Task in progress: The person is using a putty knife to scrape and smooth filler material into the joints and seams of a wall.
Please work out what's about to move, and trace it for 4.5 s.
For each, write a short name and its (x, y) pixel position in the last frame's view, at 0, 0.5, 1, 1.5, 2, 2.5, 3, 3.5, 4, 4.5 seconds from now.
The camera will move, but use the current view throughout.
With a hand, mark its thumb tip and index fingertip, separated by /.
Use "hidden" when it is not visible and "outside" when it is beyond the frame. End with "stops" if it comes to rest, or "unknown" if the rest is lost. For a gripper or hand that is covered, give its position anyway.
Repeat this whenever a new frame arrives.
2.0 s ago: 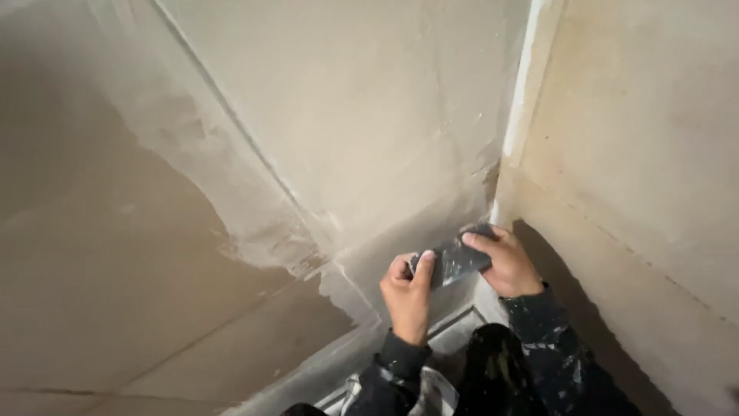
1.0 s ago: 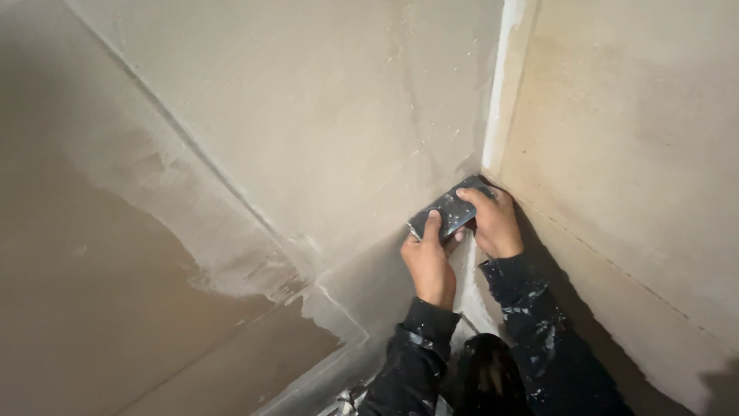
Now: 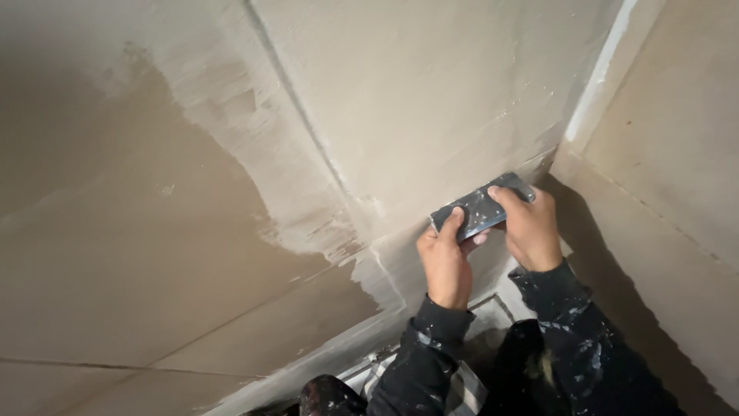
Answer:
dark paint-speckled putty knife blade: (480, 209) (465, 224) (440, 232) (385, 253) (511, 206) (518, 181) (491, 191) (448, 210) (417, 225) (392, 241)
left hand: (455, 210)/(467, 209) (439, 226)/(451, 224) (414, 235)/(425, 232) (356, 257)/(368, 253) (489, 212)/(499, 209) (499, 186)/(509, 180) (471, 196)/(481, 190) (425, 215)/(436, 209) (394, 232)/(405, 224) (368, 249)/(380, 244)
right hand: (496, 189)/(491, 187) (481, 206)/(475, 203) (454, 212)/(446, 214) (403, 235)/(399, 237) (535, 183)/(528, 176) (539, 156)/(532, 155) (509, 164)/(501, 168) (468, 183)/(461, 188) (436, 196)/(431, 205) (412, 212)/(404, 221)

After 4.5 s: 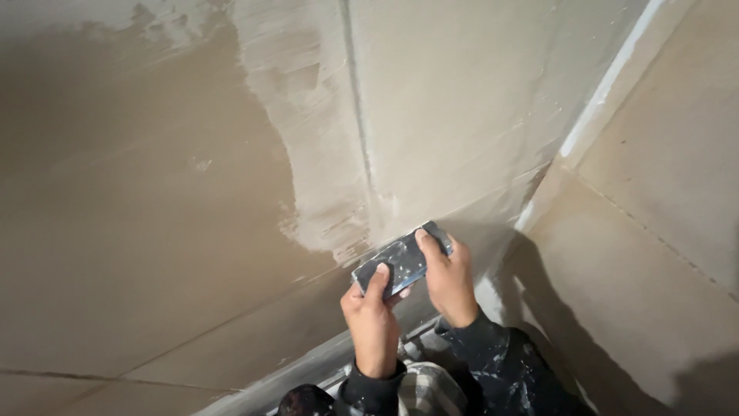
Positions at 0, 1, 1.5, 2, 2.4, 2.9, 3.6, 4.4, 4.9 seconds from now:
dark paint-speckled putty knife blade: (402, 261) (475, 264) (514, 209) (464, 233) (421, 256) (345, 298) (521, 202) (484, 226) (438, 254)
left hand: (378, 268)/(389, 263) (462, 281)/(466, 276) (507, 221)/(512, 214) (454, 245)/(463, 237) (408, 269)/(417, 259) (331, 316)/(339, 307) (503, 208)/(513, 212) (458, 224)/(477, 233) (410, 254)/(427, 263)
right hand: (424, 233)/(415, 241) (496, 229)/(482, 231) (531, 179)/(521, 184) (484, 203)/(475, 206) (442, 220)/(433, 230) (363, 256)/(361, 264) (535, 185)/(526, 195) (499, 207)/(491, 213) (452, 235)/(444, 245)

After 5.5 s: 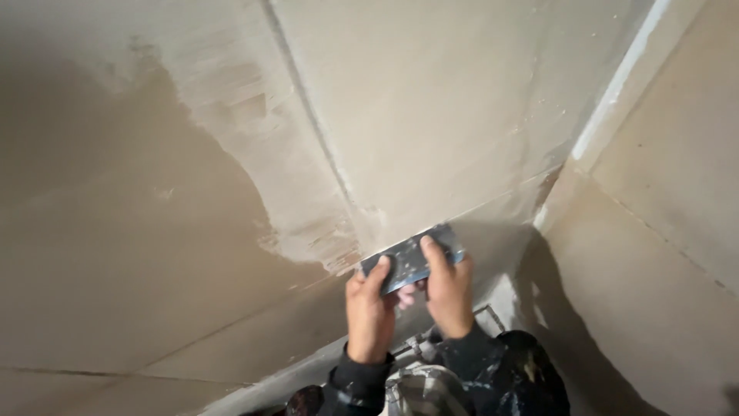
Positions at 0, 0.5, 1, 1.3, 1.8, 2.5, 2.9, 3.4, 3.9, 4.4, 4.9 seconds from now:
dark paint-speckled putty knife blade: (410, 260) (486, 224) (511, 194) (491, 202) (464, 205) (339, 276) (417, 246) (528, 193) (453, 218) (305, 287) (407, 244)
left hand: (382, 260)/(400, 267) (458, 223)/(477, 230) (483, 198)/(500, 201) (467, 202)/(482, 205) (436, 204)/(456, 210) (310, 276)/(329, 283) (389, 245)/(409, 253) (499, 194)/(518, 202) (426, 218)/(444, 229) (275, 287)/(294, 293) (378, 245)/(397, 250)
right hand: (427, 241)/(417, 249) (505, 202)/(499, 208) (526, 177)/(522, 183) (509, 182)/(501, 188) (478, 184)/(470, 192) (358, 253)/(349, 271) (437, 225)/(426, 242) (540, 172)/(532, 187) (471, 195)/(466, 200) (322, 265)/(313, 277) (426, 220)/(417, 235)

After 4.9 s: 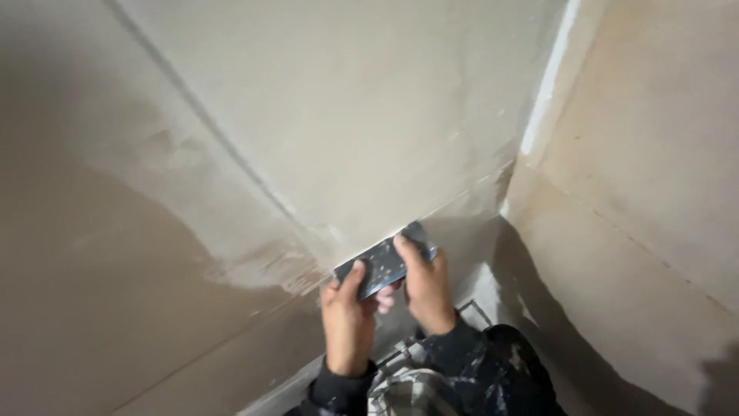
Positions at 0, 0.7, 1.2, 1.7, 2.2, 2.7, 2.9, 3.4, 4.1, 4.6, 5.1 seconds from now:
dark paint-speckled putty knife blade: (385, 261) (483, 192) (362, 285) (370, 307) (354, 251) (352, 256) (352, 243) (349, 235) (379, 303) (361, 270) (367, 284)
left hand: (357, 265)/(376, 268) (455, 196)/(472, 199) (334, 289)/(354, 291) (362, 319)/(386, 301) (359, 269)/(385, 250) (359, 269)/(375, 301) (356, 259)/(375, 283) (364, 250)/(377, 274) (388, 318)/(410, 315) (371, 289)/(384, 288) (374, 300)/(387, 303)
right hand: (400, 237)/(393, 252) (496, 170)/(491, 178) (376, 259)/(367, 274) (350, 316)/(356, 317) (318, 261)/(339, 271) (317, 262)/(336, 268) (317, 251)/(334, 257) (314, 250)/(331, 260) (350, 298)/(360, 275) (325, 267)/(331, 256) (334, 273)/(342, 267)

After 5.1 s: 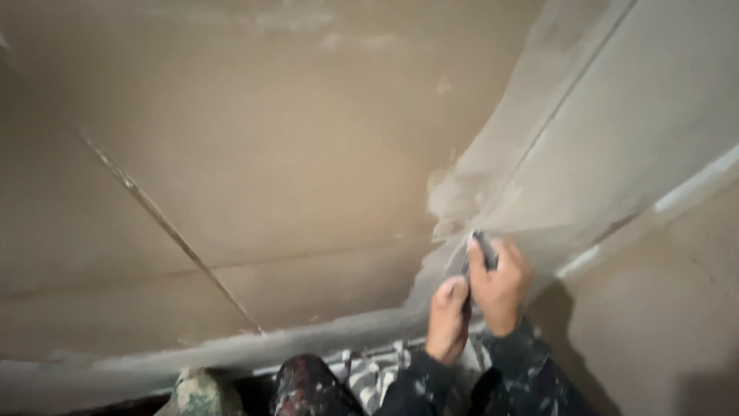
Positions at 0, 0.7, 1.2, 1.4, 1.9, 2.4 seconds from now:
dark paint-speckled putty knife blade: (478, 261) (482, 249) (504, 231) (493, 251) (501, 241) (550, 146)
left hand: (461, 280)/(470, 288) (461, 268)/(469, 276) (481, 247)/(493, 249) (471, 265)/(483, 268) (475, 255)/(486, 261) (498, 181)/(524, 186)
right hand: (473, 235)/(481, 234) (480, 224)/(487, 219) (506, 197)/(514, 195) (491, 221)/(499, 215) (500, 209)/(507, 204) (581, 89)/(592, 93)

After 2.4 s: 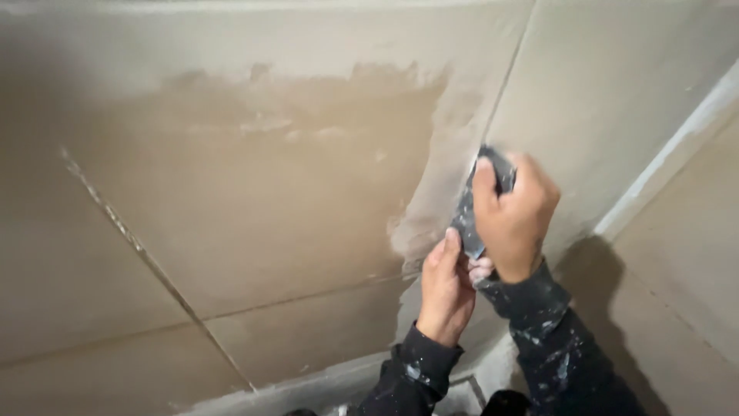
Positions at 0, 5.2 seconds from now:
left hand: (449, 231)/(471, 233) (274, 247)/(255, 221)
right hand: (485, 160)/(494, 161) (554, 175)/(549, 162)

